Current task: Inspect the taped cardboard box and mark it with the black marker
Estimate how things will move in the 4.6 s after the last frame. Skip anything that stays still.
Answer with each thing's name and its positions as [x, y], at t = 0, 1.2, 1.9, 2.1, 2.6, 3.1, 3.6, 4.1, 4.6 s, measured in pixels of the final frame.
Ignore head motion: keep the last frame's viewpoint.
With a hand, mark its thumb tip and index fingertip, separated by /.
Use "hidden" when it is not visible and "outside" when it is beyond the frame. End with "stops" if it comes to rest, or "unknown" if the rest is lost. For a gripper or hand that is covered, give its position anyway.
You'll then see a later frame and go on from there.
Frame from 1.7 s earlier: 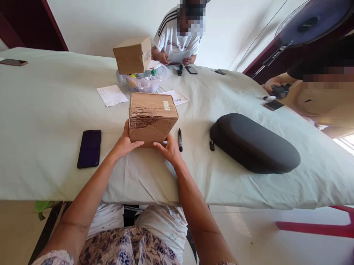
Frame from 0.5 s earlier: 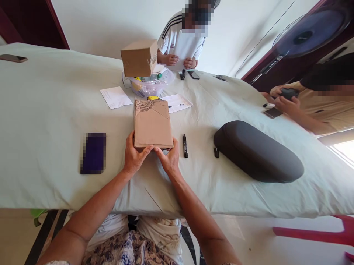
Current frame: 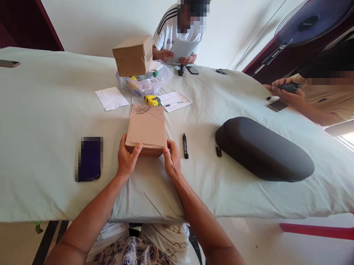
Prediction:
taped cardboard box with black scribbles: [147, 130] [154, 141] [148, 135] [146, 134] [145, 133] [143, 129] [155, 130] [150, 130] [150, 131]
left hand: [141, 143]/[132, 134] [129, 138]/[123, 131] [131, 140]/[126, 130] [126, 138]/[122, 130] [122, 137]/[119, 131] [116, 136]/[114, 128] [148, 150]/[118, 128] [149, 150]/[114, 129] [136, 143]/[116, 127]
right hand: [164, 148]/[162, 142] [179, 141]/[182, 130] [175, 143]/[173, 137] [168, 146]/[171, 135] [163, 150]/[165, 138] [164, 149]/[166, 136] [163, 147]/[183, 133] [162, 146]/[177, 138] [183, 142]/[175, 142]

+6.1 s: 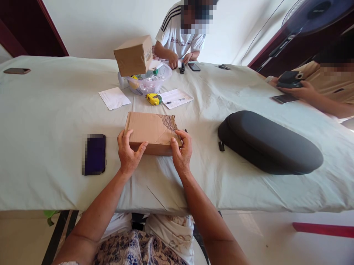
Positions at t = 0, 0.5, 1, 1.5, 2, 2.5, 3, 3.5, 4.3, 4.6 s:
taped cardboard box with black scribbles: [152, 132] [151, 133] [149, 136] [152, 137] [150, 137] [148, 130] [147, 128] [140, 125] [157, 126] [157, 125]
left hand: [146, 141]/[133, 131] [145, 142]/[134, 131] [126, 139]/[129, 131] [130, 138]/[132, 130] [161, 160]/[155, 147] [150, 150]/[150, 146] [147, 144]/[143, 135] [133, 137]/[130, 130] [137, 139]/[138, 131] [135, 138]/[137, 131]
right hand: [173, 138]/[175, 133] [176, 137]/[174, 133] [172, 139]/[175, 132] [178, 134]/[177, 128] [175, 135]/[177, 134] [170, 138]/[174, 141] [165, 142]/[168, 140] [162, 143]/[164, 140] [179, 147]/[176, 132] [168, 145]/[175, 127]

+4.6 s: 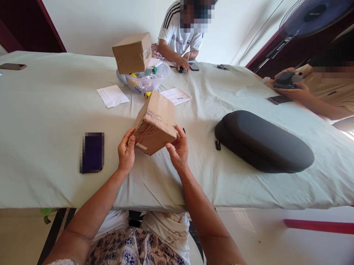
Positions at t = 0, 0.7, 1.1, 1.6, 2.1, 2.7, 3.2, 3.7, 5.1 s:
taped cardboard box with black scribbles: [155, 123] [145, 120] [145, 121] [146, 120] [149, 120] [153, 121] [152, 123] [151, 129] [148, 122]
left hand: [133, 136]/[135, 129] [130, 134]/[132, 130] [129, 133]/[134, 135] [148, 144]/[128, 124] [149, 144]/[130, 126] [137, 137]/[134, 125] [121, 132]/[133, 125] [134, 135]/[128, 121] [116, 130]/[125, 122]
right hand: [166, 143]/[173, 125] [150, 150]/[156, 129] [151, 154]/[156, 132] [149, 150]/[151, 134] [146, 152]/[151, 136] [173, 133]/[184, 125] [179, 132]/[178, 134] [179, 132]/[178, 137] [166, 139]/[178, 125]

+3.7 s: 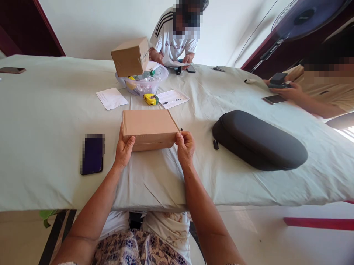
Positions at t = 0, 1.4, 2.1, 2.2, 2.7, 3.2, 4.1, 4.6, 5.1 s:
left hand: [133, 136]/[127, 122] [116, 131]/[125, 124] [149, 144]/[117, 127] [150, 146]/[118, 128] [144, 142]/[119, 124] [132, 139]/[123, 126] [135, 142]/[126, 129] [135, 143]/[126, 130] [133, 143]/[127, 132]
right hand: [177, 132]/[177, 137] [165, 139]/[176, 125] [154, 143]/[178, 127] [154, 142]/[178, 127] [179, 134]/[176, 135] [186, 132]/[181, 142] [171, 140]/[167, 138] [170, 139]/[169, 137] [168, 142]/[166, 139]

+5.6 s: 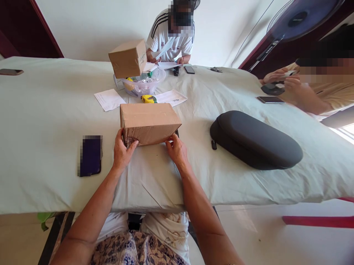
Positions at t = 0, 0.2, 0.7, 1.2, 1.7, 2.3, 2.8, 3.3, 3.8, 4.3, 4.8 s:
taped cardboard box with black scribbles: [149, 124] [147, 122] [143, 124] [143, 126] [143, 125] [145, 124] [146, 126] [142, 129] [146, 132] [144, 131] [142, 130]
left hand: [136, 141]/[124, 128] [136, 142]/[120, 127] [134, 138]/[119, 129] [140, 143]/[121, 130] [135, 139]/[121, 129] [140, 142]/[122, 129] [131, 137]/[123, 131] [132, 136]/[117, 132] [137, 139]/[121, 132] [135, 138]/[119, 129] [130, 135]/[116, 128]
right hand: [167, 142]/[166, 139] [165, 141]/[165, 138] [157, 141]/[164, 135] [154, 142]/[165, 135] [166, 136]/[166, 136] [155, 141]/[168, 132] [168, 136]/[170, 131] [162, 138]/[166, 137] [160, 139]/[171, 132] [169, 136]/[170, 132] [172, 136]/[167, 133]

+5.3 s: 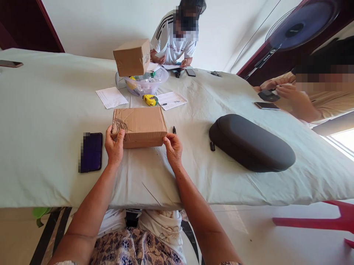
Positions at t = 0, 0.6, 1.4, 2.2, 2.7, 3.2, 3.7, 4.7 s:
taped cardboard box with black scribbles: [139, 127] [137, 122] [152, 130] [153, 123] [142, 116] [147, 118] [146, 115] [148, 118]
left hand: [121, 129]/[114, 124] [112, 128]/[112, 126] [115, 127]/[125, 129] [125, 129]/[134, 130] [121, 129]/[130, 128] [130, 133]/[136, 130] [125, 130]/[131, 127] [134, 136]/[124, 123]
right hand: [164, 137]/[163, 137] [165, 138]/[164, 134] [180, 138]/[182, 126] [169, 136]/[170, 129] [160, 141]/[163, 127] [147, 151]/[169, 126] [158, 139]/[165, 127] [179, 134]/[177, 134]

